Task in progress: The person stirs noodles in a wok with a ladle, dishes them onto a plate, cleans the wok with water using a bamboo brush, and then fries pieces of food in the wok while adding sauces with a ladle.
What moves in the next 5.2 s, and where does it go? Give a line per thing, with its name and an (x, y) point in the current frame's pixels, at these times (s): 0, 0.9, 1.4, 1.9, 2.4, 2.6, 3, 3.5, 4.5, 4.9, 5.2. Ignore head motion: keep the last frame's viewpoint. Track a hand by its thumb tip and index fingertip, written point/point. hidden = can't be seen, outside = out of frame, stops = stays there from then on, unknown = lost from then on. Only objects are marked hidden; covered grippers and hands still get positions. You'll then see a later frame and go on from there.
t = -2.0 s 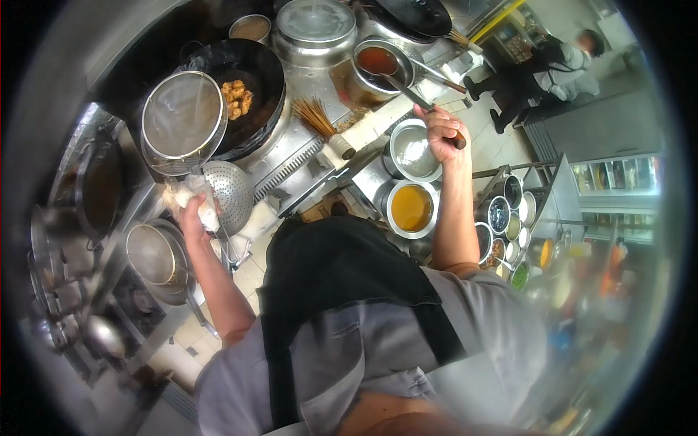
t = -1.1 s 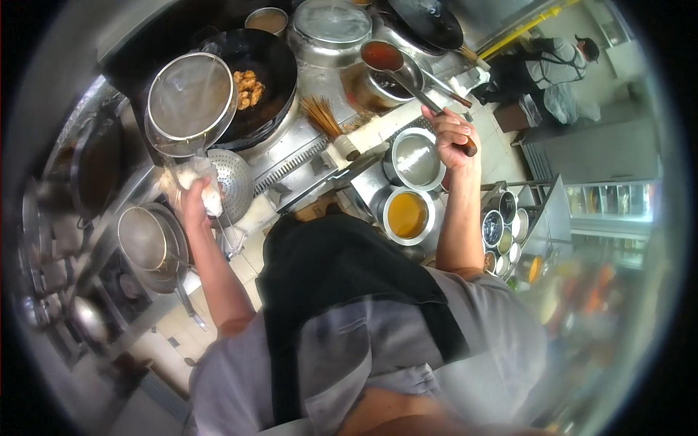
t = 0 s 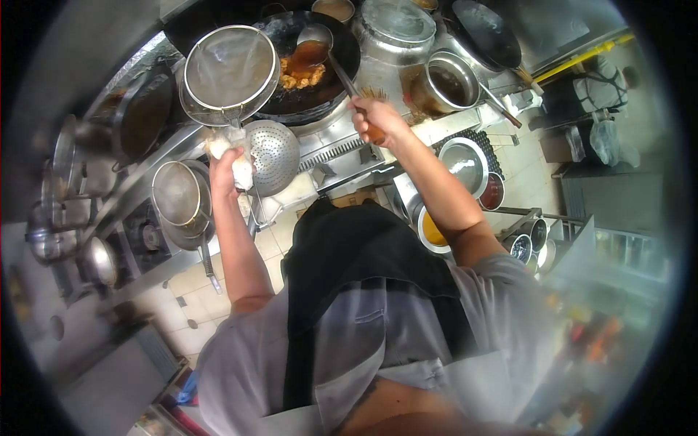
long steel ladle with wooden grip: (338, 71) (449, 8) outside (482, 108) (468, 107) (470, 109) (477, 106) (479, 97) (360, 53) (344, 64) (370, 60)
stacked round mesh strainers: (230, 72) (241, 71) (252, 72) (271, 56) (281, 56) (275, 57) (272, 56) (270, 50) (227, 58) (227, 68) (238, 68)
white cloth: (232, 156) (244, 163) (251, 165) (260, 147) (265, 145) (260, 146) (257, 142) (254, 136) (228, 148) (229, 160) (240, 162)
left hand: (238, 148)/(244, 144) (249, 155)/(255, 149) (258, 160)/(261, 152) (265, 137)/(271, 134) (271, 134)/(277, 131) (268, 136)/(272, 130) (264, 132)/(271, 130) (264, 126)/(270, 125) (231, 136)/(241, 134) (235, 151)/(239, 142) (246, 152)/(248, 144)
right hand: (355, 99)/(349, 108) (436, 32)/(432, 37) (425, 5)/(424, 12) (480, 149)/(475, 152) (474, 127)/(467, 131) (484, 127)/(474, 126) (494, 130)/(481, 125) (505, 126)/(488, 119) (402, 65)/(380, 71) (361, 93)/(357, 101) (395, 114)/(390, 116)

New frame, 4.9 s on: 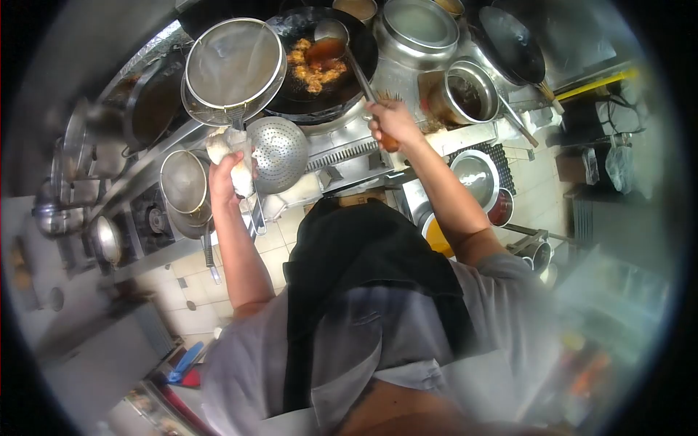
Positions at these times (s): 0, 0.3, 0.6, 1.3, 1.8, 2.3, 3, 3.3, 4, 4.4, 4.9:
long steel ladle with wooden grip: (357, 71) (383, 69) (486, 103) (500, 125) (489, 124) (497, 122) (407, 80) (357, 73) (373, 62) (479, 95) (481, 122)
stacked round mesh strainers: (234, 68) (246, 68) (262, 67) (301, 58) (284, 53) (269, 50) (235, 48) (221, 56) (227, 55) (240, 53) (259, 53)
white cloth: (232, 161) (244, 164) (255, 164) (281, 156) (266, 153) (252, 142) (220, 128) (210, 136) (215, 147) (221, 147) (233, 148)
left hand: (238, 154)/(244, 143) (249, 156)/(253, 146) (259, 153)/(266, 146) (288, 146)/(290, 133) (272, 141)/(276, 132) (257, 133)/(265, 125) (223, 123)/(233, 112) (214, 129)/(223, 119) (220, 140)/(228, 130) (226, 141)/(235, 130) (239, 138)/(247, 128)
right hand: (371, 103)/(367, 110) (405, 128)/(400, 129) (493, 161)/(481, 158) (495, 156)/(490, 164) (503, 148)/(490, 146) (518, 156)/(503, 148) (456, 109)/(424, 108) (384, 91)/(371, 97) (392, 130)/(390, 125) (476, 157)/(470, 155) (476, 148)/(471, 156)

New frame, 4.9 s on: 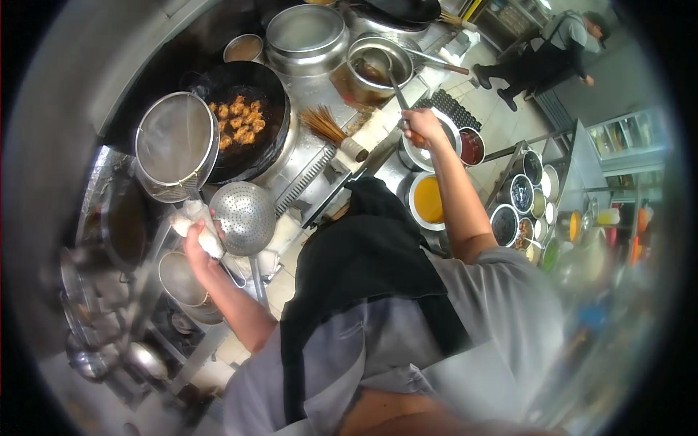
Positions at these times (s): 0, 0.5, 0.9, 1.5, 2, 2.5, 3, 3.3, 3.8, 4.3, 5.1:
long steel ladle with wooden grip: (395, 85) (395, 88) (406, 80) (404, 78) (399, 77) (338, 82) (270, 108) (276, 108) (364, 113) (359, 116) (353, 117)
stacked round mesh strainers: (177, 143) (185, 135) (182, 136) (176, 141) (171, 148) (162, 161) (166, 168) (182, 153) (316, 62) (403, 54) (393, 56)
white cloth: (200, 232) (202, 224) (200, 222) (198, 223) (195, 232) (194, 234) (200, 245) (213, 245) (306, 161) (409, 111) (307, 258)
left hand: (199, 222)/(202, 209) (203, 216)/(205, 202) (201, 215)/(203, 202) (196, 218)/(202, 205) (195, 224)/(200, 212) (194, 228)/(199, 217) (200, 239)/(204, 226) (211, 234)/(217, 221) (311, 151)/(318, 144) (414, 103)/(414, 105) (312, 256)/(305, 255)
right hand: (404, 111)/(404, 121) (418, 93)/(405, 96) (436, 91)/(417, 92) (435, 88)/(413, 89) (430, 88)/(406, 90) (374, 91)/(347, 103) (287, 124)/(284, 134) (313, 153)/(315, 151) (395, 156)/(396, 149) (393, 159)/(397, 147) (364, 180)/(366, 179)

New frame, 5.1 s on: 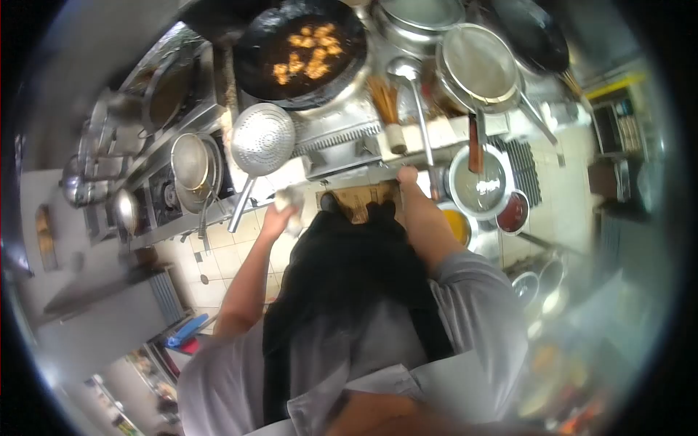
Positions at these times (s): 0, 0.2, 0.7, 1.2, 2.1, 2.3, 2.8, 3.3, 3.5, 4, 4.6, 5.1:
white cloth: (289, 207) (251, 273) (267, 296) (267, 294) (269, 287) (269, 283) (263, 243) (306, 107) (309, 100) (307, 142) (363, 301) (352, 375)
left hand: (293, 208)/(291, 204) (251, 263)/(255, 266) (267, 290)/(272, 294) (271, 291)/(270, 291) (273, 287)/(275, 287) (274, 282)/(272, 282) (262, 238)/(262, 233) (293, 96)/(304, 96) (297, 90)/(306, 88) (309, 126)/(321, 129) (378, 283)/(389, 291) (356, 371)/(370, 370)
right hand: (398, 174)/(400, 174) (394, 167)/(401, 168) (397, 168)/(403, 167) (398, 167)/(402, 167) (398, 167)/(401, 167) (397, 167)/(402, 166) (396, 169)/(401, 170) (382, 206)/(382, 211) (395, 208)/(392, 213) (375, 220)/(377, 225) (359, 309)/(385, 305) (346, 383)/(358, 383)

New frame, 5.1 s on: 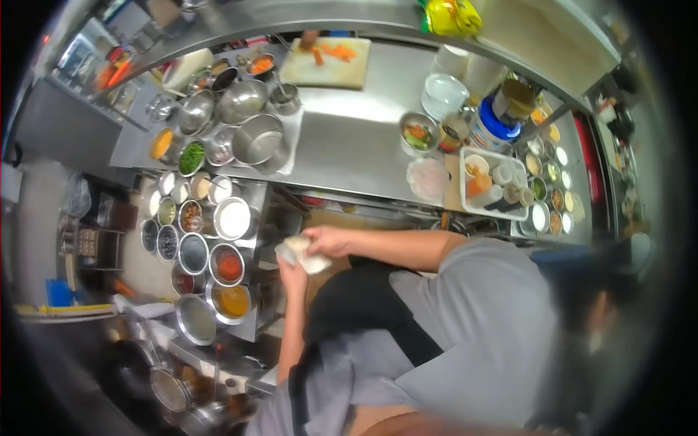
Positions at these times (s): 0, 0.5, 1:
white cloth: (303, 254) (353, 184) (399, 167)
left hand: (299, 255)/(287, 247) (361, 176)/(358, 174) (355, 130)/(359, 122)
right hand: (304, 256)/(294, 246) (360, 185)/(362, 174) (400, 173)/(407, 162)

